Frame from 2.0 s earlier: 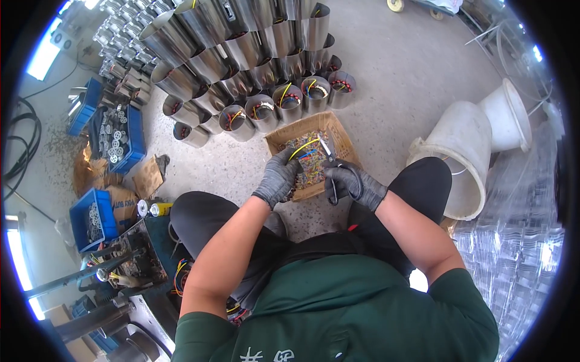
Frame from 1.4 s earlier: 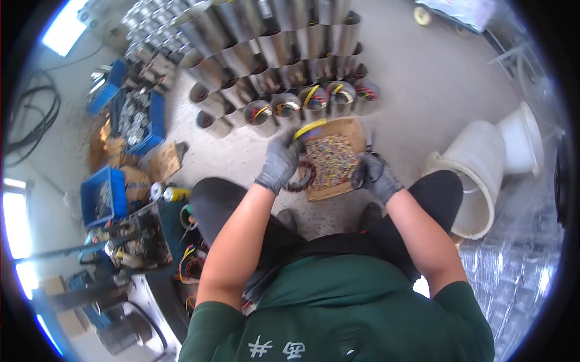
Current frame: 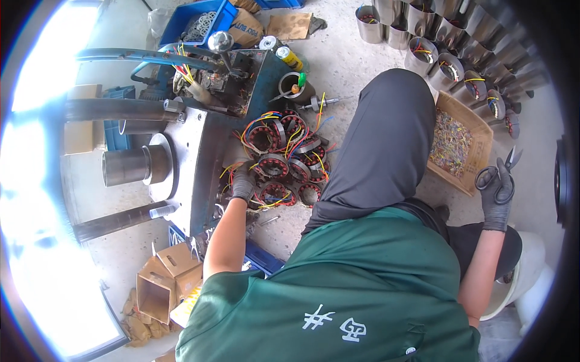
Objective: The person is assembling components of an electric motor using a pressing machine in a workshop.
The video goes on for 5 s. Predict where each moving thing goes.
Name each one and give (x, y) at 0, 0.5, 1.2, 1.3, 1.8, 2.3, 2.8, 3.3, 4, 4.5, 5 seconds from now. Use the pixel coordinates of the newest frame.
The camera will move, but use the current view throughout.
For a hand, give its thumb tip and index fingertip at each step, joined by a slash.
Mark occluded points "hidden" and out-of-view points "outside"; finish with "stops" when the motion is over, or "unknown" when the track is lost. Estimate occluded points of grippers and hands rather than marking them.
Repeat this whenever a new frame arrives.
black-handled scissors: (503, 172) (506, 173) (514, 178) (530, 182) (524, 289) (495, 276) (524, 266) (484, 238) (464, 248) (461, 259) hidden
large white plastic bucket: (518, 270) (518, 270) (518, 270) (518, 270) (510, 271) (509, 269) (522, 261) (510, 260) stops
stator ring with colored wires: (243, 176) (260, 190) (262, 190) hidden hidden hidden hidden hidden hidden hidden hidden
stator ring with colored wires: hidden hidden hidden hidden hidden hidden (503, 245) (488, 236) (467, 233) (457, 250) (543, 262)
left hand: (253, 170)/(254, 163) (265, 206)/(268, 193) (274, 193)/(279, 188) (278, 193)/(283, 185) (305, 70)/(309, 64) (488, 139)/(491, 137) (459, 143)/(465, 141) (428, 140)/(431, 136) (420, 139)/(422, 135) (431, 143)/(434, 139) (485, 167)/(491, 155)
right hand: (501, 166)/(496, 156) (503, 168)/(497, 159) (509, 171)/(506, 158) (526, 179)/(526, 167) (526, 276)/(526, 287) (490, 271)/(501, 278) (522, 258)/(529, 267) (478, 237)/(490, 245) (463, 239)/(467, 245) (455, 250)/(460, 260) unknown

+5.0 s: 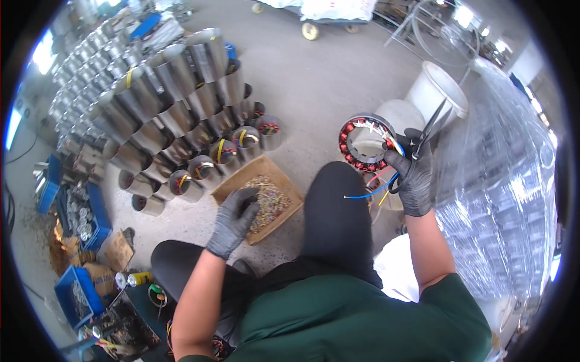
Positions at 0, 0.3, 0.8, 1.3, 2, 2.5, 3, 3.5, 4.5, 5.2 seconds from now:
black-handled scissors: (419, 145) (301, 157) (293, 162) (268, 189) (281, 177) (262, 204) (264, 203) (263, 215) (256, 217) (271, 209)
stator ring with colored wires: (367, 142) (263, 189) (243, 202) (262, 208) (241, 229) (232, 238) (237, 240) (234, 239) (243, 238) (229, 237)
left hand: (259, 205)/(255, 192) (252, 203)/(240, 172) (239, 205)/(227, 190) (265, 206)/(265, 192) (233, 208)/(236, 205) (221, 207)/(222, 202) (235, 211)/(238, 209) (225, 209)/(228, 202) (234, 212)/(236, 203) (220, 202)/(222, 195)
right hand: (388, 156)/(405, 134) (283, 183)/(285, 154) (278, 169)/(283, 161) (262, 200)/(261, 188) (269, 177)/(271, 179) (255, 206)/(254, 208) (258, 208)/(258, 208) (261, 225)/(255, 218) (253, 220)/(250, 225) (261, 204)/(262, 208)

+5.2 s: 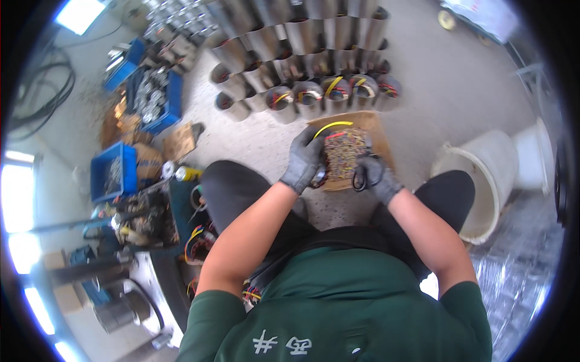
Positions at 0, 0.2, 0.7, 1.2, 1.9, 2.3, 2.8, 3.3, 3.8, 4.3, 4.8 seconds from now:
black-handled scissors: (364, 167) (381, 148) (395, 141) (423, 127) (451, 216) (416, 214) (418, 204) (518, 164) (457, 102) (404, 114) (394, 163)
stator ring with colored wires: (316, 175) (277, 145) (185, 211) (217, 233) hidden hidden hidden hidden (212, 235) (212, 235) hidden
stator ring with colored wires: hidden hidden hidden hidden hidden (402, 221) (412, 220) (468, 191) (383, 136) (347, 179) (334, 158)
left hand: (323, 135)/(328, 130) (260, 104)/(264, 90) (173, 177)/(176, 165) (194, 234)/(192, 229) (191, 233)/(175, 221) (178, 198)/(165, 188) (196, 97)/(192, 86) (315, 121)/(317, 112) (378, 154)/(382, 115) (358, 161)/(363, 148) (335, 142)/(339, 140)
right hand: (357, 157)/(356, 162) (372, 151)/(369, 149) (389, 135)/(382, 134) (422, 122)/(411, 116) (444, 208)/(447, 211) (407, 215)/(413, 209) (417, 197)/(421, 197) (508, 156)/(510, 149) (438, 105)/(439, 89) (390, 118)/(390, 108) (380, 154)/(382, 144)

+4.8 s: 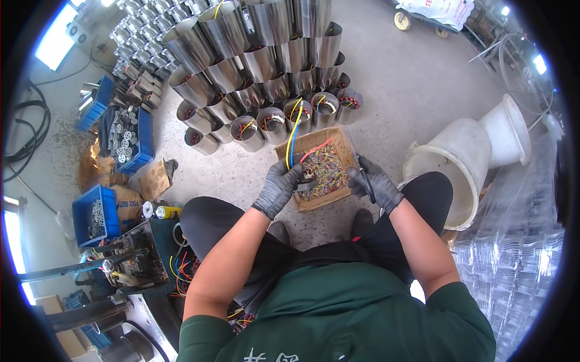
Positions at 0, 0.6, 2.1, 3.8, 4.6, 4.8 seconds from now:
black-handled scissors: (362, 174) (340, 178) (332, 183) (364, 160) (403, 134) (395, 130)
stator ring with colored wires: (304, 179) (299, 186) (289, 192) (258, 163) (203, 284) (203, 288)
left hand: (302, 165)/(305, 162) (295, 171)/(299, 166) (294, 180)/(295, 176) (239, 145)/(237, 138) (182, 272)/(183, 270) (182, 288)/(181, 284)
right hand: (348, 168)/(349, 157) (330, 176)/(329, 182) (328, 192)/(322, 188) (355, 159)/(354, 165) (405, 129)/(397, 130) (398, 125)/(388, 128)

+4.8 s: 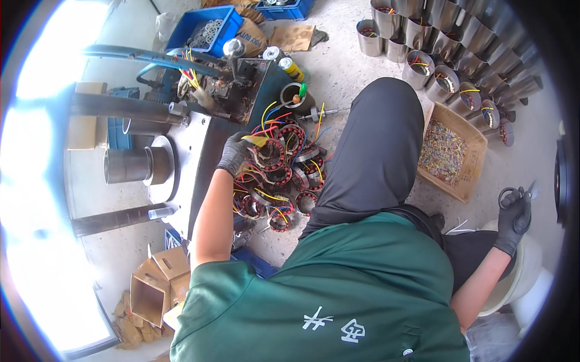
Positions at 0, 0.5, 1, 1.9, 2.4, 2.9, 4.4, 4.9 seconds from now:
black-handled scissors: (521, 195) (537, 249) (452, 270) (461, 250) (520, 298) (497, 192) (467, 180) (449, 171)
stator ring with colored wires: hidden hidden (468, 254) (456, 254) (527, 276) (485, 168) (428, 150) (426, 157)
left hand: (251, 140)/(253, 135) (247, 151)/(243, 144) (307, 45)/(301, 35) (444, 142)/(452, 138) (466, 165)/(473, 160) (479, 116)/(483, 115) (449, 137)/(449, 138) (448, 149)/(446, 148)
right hand: (525, 193)/(519, 187) (536, 249)/(537, 235) (449, 263)/(450, 269) (461, 251)/(465, 254) (521, 283)/(528, 294) (492, 180)/(496, 178) (461, 170)/(460, 168) (443, 161)/(442, 162)

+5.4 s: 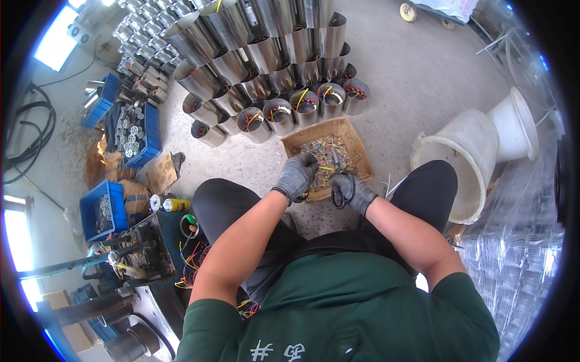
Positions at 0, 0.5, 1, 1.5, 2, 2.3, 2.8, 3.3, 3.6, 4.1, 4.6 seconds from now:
black-handled scissors: (339, 174) (375, 144) (406, 124) (462, 127) (426, 194) (426, 177) (424, 181) (475, 177) (415, 151) (360, 149) (356, 160)
stator ring with colored wires: (300, 192) (213, 152) (238, 288) hidden hidden hidden hidden hidden hidden hidden hidden
stator ring with colored wires: (436, 178) (436, 178) (436, 178) (436, 178) (436, 178) (435, 176) (426, 189) (466, 176) (402, 147) (328, 150) (329, 168)
left hand: (316, 165)/(313, 163) (201, 140)/(204, 137) (225, 271)/(227, 266) (240, 298)/(240, 291) (223, 290)/(224, 282) (199, 266)/(197, 262) (166, 217)/(166, 210) (306, 154)/(311, 155) (309, 138)/(339, 162) (314, 156)/(308, 136) (288, 127)/(290, 127)
right hand: (330, 179)/(330, 182) (369, 146)/(361, 138) (406, 121)/(394, 116) (454, 127)/(453, 111) (417, 196)/(427, 197) (429, 181)/(432, 176) (420, 186)/(427, 182) (459, 179)/(472, 172) (400, 170)/(398, 148) (341, 152)/(346, 142) (338, 168)/(337, 159)

